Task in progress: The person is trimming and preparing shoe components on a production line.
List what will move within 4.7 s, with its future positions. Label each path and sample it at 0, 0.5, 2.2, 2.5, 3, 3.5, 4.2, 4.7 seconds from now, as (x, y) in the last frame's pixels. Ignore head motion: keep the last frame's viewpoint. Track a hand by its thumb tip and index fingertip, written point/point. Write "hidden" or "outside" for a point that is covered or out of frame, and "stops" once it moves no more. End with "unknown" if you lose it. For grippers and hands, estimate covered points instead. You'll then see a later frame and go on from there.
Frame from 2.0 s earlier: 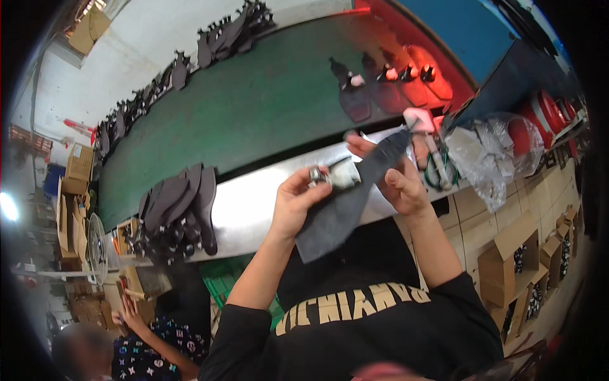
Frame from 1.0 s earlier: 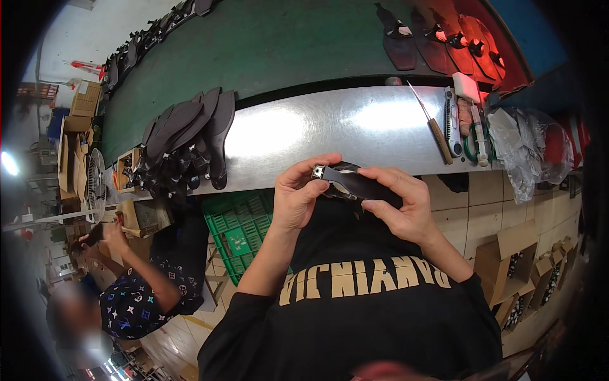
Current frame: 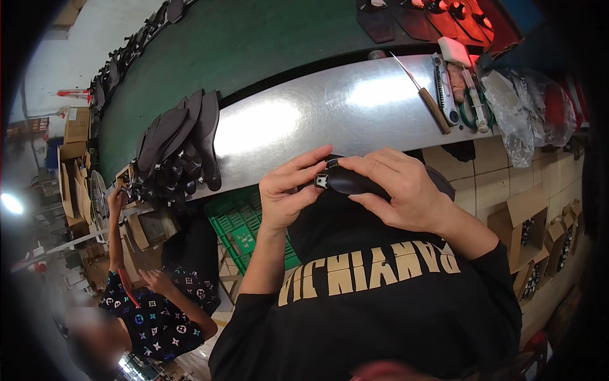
black shoe sole: (366, 181) (371, 185) (364, 184) (364, 182) (366, 184) (339, 161) (307, 106) (330, 105)
black shoe heel: (329, 177) (335, 181) (326, 181) (328, 188) (325, 197) (281, 172) (286, 180) (307, 185)
wooden-handled awl: (422, 92) (422, 92) (422, 92) (422, 92) (422, 92) (422, 92) (353, 156) (337, 177)
left hand: (319, 188)/(323, 162) (323, 189)/(333, 166) (313, 170)/(323, 142) (322, 175)/(336, 164) (334, 181)/(337, 170) (300, 163)/(294, 162) (273, 154)/(284, 150) (292, 151)/(305, 156)
right hand: (361, 195)/(347, 163) (355, 196)/(345, 165) (351, 194)/(348, 181) (356, 188)/(362, 170) (354, 188)/(357, 175) (350, 148)/(345, 127) (371, 168)/(352, 145) (343, 178)/(328, 155)

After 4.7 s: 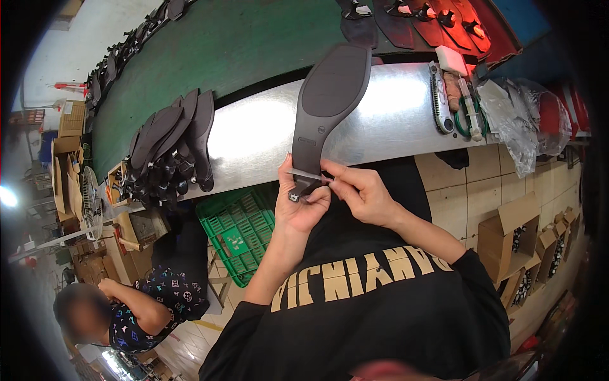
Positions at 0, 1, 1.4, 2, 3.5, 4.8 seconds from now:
black shoe sole: (325, 110) (343, 155) (215, 149) (233, 128) hidden hidden
black shoe heel: (300, 189) (281, 193) (295, 185) (288, 175) hidden hidden
black shoe sole: (359, 25) (359, 25) (359, 25) (359, 25) (359, 25) (348, 160)
black shoe heel: (359, 10) (359, 10) (359, 10) (359, 10) (344, 14) (309, 162)
wooden-handled awl: (330, 181) (319, 192) (324, 182) (313, 216) (401, 92) (414, 100)
left hand: (287, 154)/(299, 160) (220, 188)/(285, 174) (269, 159)/(282, 168) (258, 153)/(279, 159) (345, 15)/(330, 6) (305, 166)/(299, 142)
right hand: (336, 182)/(322, 159) (328, 197)/(324, 191) (331, 189)/(332, 187) (320, 221)/(326, 219) (407, 111)/(402, 91) (355, 184)/(350, 145)

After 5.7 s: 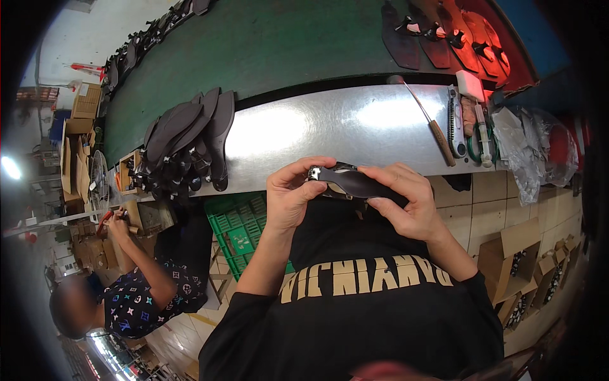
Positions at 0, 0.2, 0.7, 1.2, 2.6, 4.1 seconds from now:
black shoe sole: (366, 185) (367, 186) (376, 192) (380, 194) (369, 196) (372, 195)
black shoe heel: (325, 181) (326, 182) (336, 185) (340, 192) (337, 181) (331, 203)
left hand: (323, 187)/(323, 161) (325, 188)/(325, 161) (327, 197)/(329, 168) (321, 205)/(337, 182) (328, 188)/(337, 161) (337, 189)/(341, 186)
right hand: (377, 200)/(366, 171) (376, 201)/(366, 171) (376, 205)/(362, 176) (369, 209)/(360, 182) (354, 207)/(355, 197) (357, 199)/(361, 188)

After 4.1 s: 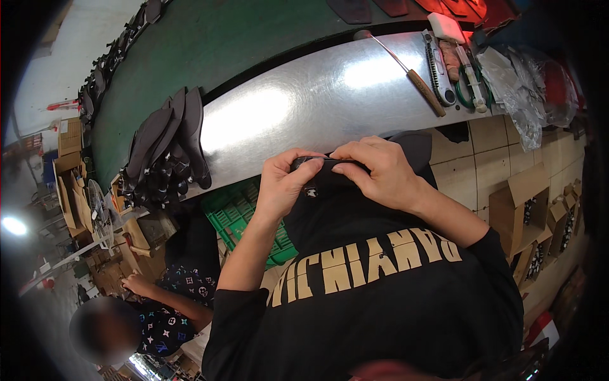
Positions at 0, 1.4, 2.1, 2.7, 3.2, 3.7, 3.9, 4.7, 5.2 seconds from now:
black shoe sole: (360, 162) (311, 85) (347, 107) (342, 121) (248, 114) (246, 113) (271, 110) (248, 146) (254, 141)
black shoe heel: (310, 179) (295, 166) (286, 169) (275, 172) (302, 165) (297, 160) (304, 152) (324, 142) (327, 151)
wooden-handled awl: (409, 72) (331, 166) (330, 169) (322, 185) (322, 168) (312, 202) (312, 180) (333, 159) (336, 154)
left hand: (318, 162)/(322, 158) (280, 132)/(295, 134) (236, 153)/(280, 148) (215, 163)/(274, 153) (250, 137)/(284, 143) (242, 132)/(284, 139) (255, 127)/(293, 117) (315, 154)/(290, 120) (313, 159)/(296, 127)
right hand: (340, 170)/(342, 157) (339, 168)/(318, 134) (333, 169)/(315, 158) (337, 188)/(328, 185) (332, 172)/(332, 169) (324, 199)/(324, 196) (322, 178)/(299, 155) (335, 157)/(318, 129) (338, 156)/(318, 141)

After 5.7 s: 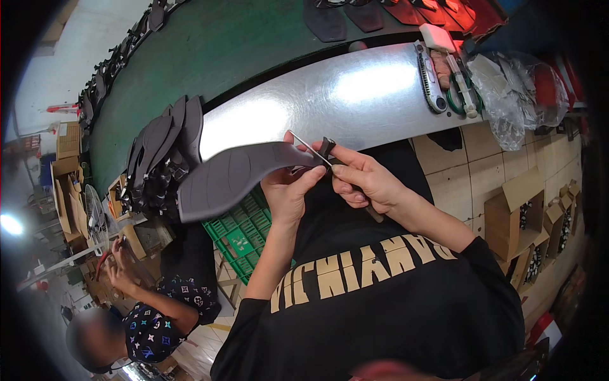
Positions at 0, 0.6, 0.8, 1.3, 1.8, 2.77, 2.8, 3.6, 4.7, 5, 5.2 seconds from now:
black shoe sole: (252, 167) (230, 142) (188, 139) hidden hidden hidden hidden hidden hidden hidden hidden
black shoe heel: (324, 155) (295, 163) (223, 179) hidden hidden hidden hidden hidden hidden hidden hidden
black shoe sole: (325, 19) (325, 19) (325, 19) (325, 19) (325, 19) (399, 83) (398, 87) (360, 138) (366, 150) (372, 156) (374, 156)
black shoe heel: outside outside outside outside outside (347, 92) (343, 96) (311, 135) (321, 141) stops
wooden-handled awl: (333, 168) (360, 143) (381, 120) (397, 109) (387, 85) hidden hidden (402, 89) stops
left hand: (318, 170)/(289, 136) (287, 169)/(282, 143) (202, 172)/(197, 155) (98, 228)/(97, 226) (310, 10)/(294, 2) (341, 109)/(338, 86) (337, 112)/(333, 89) (308, 145)/(302, 116) (315, 158)/(316, 128) (308, 165)/(318, 132) (306, 165)/(318, 134)
right hand: (335, 169)/(316, 152) (357, 128)/(334, 120) (380, 119)/(359, 109) (396, 99)/(380, 92) (391, 89)/(385, 73) (418, 75)/(423, 62) (422, 73)/(430, 65) (363, 158)/(355, 117) (366, 161)/(351, 125) (361, 164)/(349, 131) (359, 164)/(347, 131)

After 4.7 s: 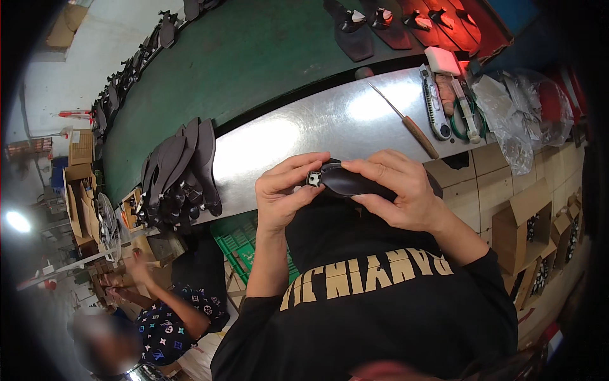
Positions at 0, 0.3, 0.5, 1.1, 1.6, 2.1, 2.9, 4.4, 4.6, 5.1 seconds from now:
black shoe sole: (366, 183) (372, 188) (374, 189) (367, 184) (369, 181) (365, 187) (362, 192) (337, 119) (343, 124) (364, 152)
black shoe heel: (324, 177) (325, 180) (327, 181) (329, 174) (330, 174) (328, 177) (322, 201) (308, 195) (312, 198) (301, 201)
wooden-handled awl: (404, 118) (404, 118) (404, 118) (404, 118) (404, 118) (404, 118) (404, 118) (339, 199) (344, 188) (351, 196)
left hand: (319, 191)/(319, 165) (312, 197)/(322, 168) (311, 196)/(321, 170) (316, 184)/(326, 153) (321, 186)/(328, 154) (320, 186)/(325, 157) (323, 187)/(332, 177) (300, 164)/(309, 166) (305, 163)/(313, 168) (258, 180)/(310, 182)
right hand: (365, 196)/(351, 164) (360, 199)/(349, 170) (359, 198)/(347, 170) (356, 190)/(349, 176) (353, 187)/(348, 181) (349, 205)/(347, 192) (353, 197)/(354, 175) (341, 202)/(328, 167) (345, 193)/(333, 169) (345, 188)/(329, 188)

